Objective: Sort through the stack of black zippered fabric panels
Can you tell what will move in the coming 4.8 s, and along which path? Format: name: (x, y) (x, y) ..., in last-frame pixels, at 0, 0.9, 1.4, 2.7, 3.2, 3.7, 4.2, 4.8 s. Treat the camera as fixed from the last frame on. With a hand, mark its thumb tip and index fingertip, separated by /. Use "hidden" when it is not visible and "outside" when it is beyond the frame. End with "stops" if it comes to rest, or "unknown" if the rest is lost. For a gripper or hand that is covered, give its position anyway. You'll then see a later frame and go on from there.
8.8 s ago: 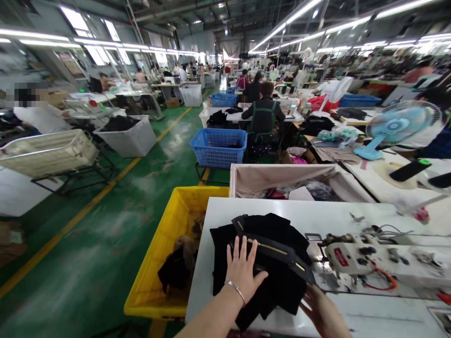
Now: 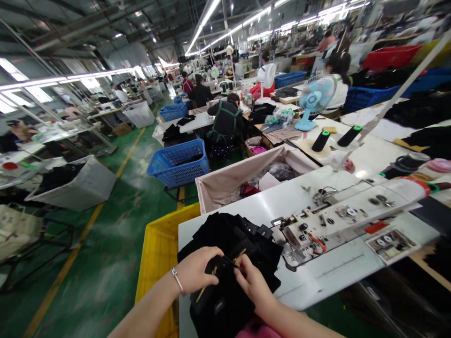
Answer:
stack of black zippered fabric panels: (222, 230) (222, 230) (222, 230) (222, 230) (222, 230) (222, 230) (227, 260) (229, 258)
bundle of black zippered fabric panels: (229, 277) (231, 271) (226, 272) (224, 276) (219, 252) (200, 281) (172, 326) (178, 303)
left hand: (217, 280)/(225, 259) (229, 266)/(233, 274) (220, 260)/(234, 239) (228, 291)/(230, 296) unknown
right hand: (234, 271)/(236, 272) (251, 257)/(244, 256) (239, 249)/(235, 247) (240, 285)/(235, 286) (240, 249)/(240, 240) (240, 335)/(227, 304) (241, 257)/(247, 260) (239, 235)/(240, 234)

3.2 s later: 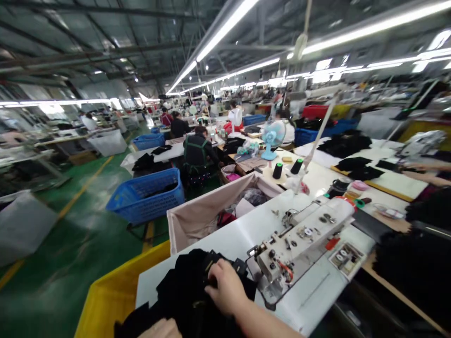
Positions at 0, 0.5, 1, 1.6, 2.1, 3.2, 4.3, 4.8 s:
stack of black zippered fabric panels: (187, 273) (187, 273) (194, 312) (196, 307) (193, 300) (200, 309) (184, 334) (184, 334)
bundle of black zippered fabric panels: (187, 300) outside outside outside outside outside hidden (158, 283)
right hand: (208, 291)/(208, 280) outside (209, 301)/(216, 304) (207, 273)/(209, 272) outside (219, 266)/(222, 259) (180, 320)/(184, 286) (179, 322)/(181, 289)

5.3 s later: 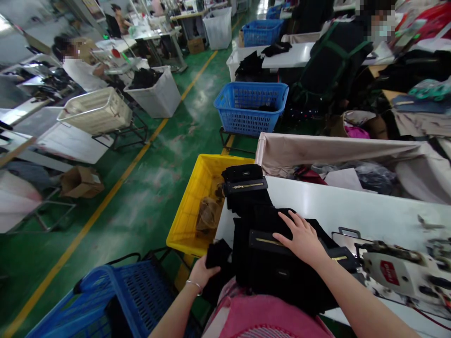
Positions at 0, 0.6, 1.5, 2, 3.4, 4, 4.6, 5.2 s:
stack of black zippered fabric panels: (282, 258) (282, 258) (282, 258) (282, 258) (317, 277) (324, 275) (362, 297) (340, 276)
black zippered fabric panel: (218, 265) (275, 289) (346, 328) outside hidden hidden hidden (297, 268)
left hand: (223, 269)/(218, 259) (251, 263)/(249, 248) (289, 282)/(263, 238) outside (344, 268)/(349, 275) (369, 286)/(380, 302) outside outside
right hand: (277, 233)/(281, 214) (294, 269)/(284, 268) outside outside (369, 280)/(366, 269) (396, 285)/(391, 271) (442, 314)/(419, 296) outside

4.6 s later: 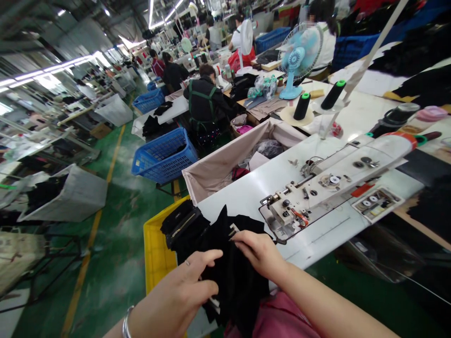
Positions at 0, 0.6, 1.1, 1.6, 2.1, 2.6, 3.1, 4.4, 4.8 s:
stack of black zippered fabric panels: (236, 263) (218, 262) (218, 262) (218, 262) (220, 261) (224, 268) (214, 275) (235, 265) (237, 266)
black zippered fabric panel: hidden (141, 301) (128, 295) (181, 228) (185, 228) stops
left hand: (197, 290)/(217, 297) (159, 328)/(180, 322) (111, 254)/(127, 232) (185, 243)/(189, 232) (199, 263)/(204, 252) (213, 287)/(213, 256) (181, 268)/(193, 257) (232, 265)/(232, 271) (215, 267)/(225, 268)
right hand: (238, 246)/(231, 244) (182, 311)/(169, 311) (150, 290)/(142, 282) (187, 231)/(188, 226) (243, 249)/(243, 237) (254, 265)/(241, 270) (247, 247)/(227, 233) (249, 262)/(246, 264) (262, 254)/(264, 255)

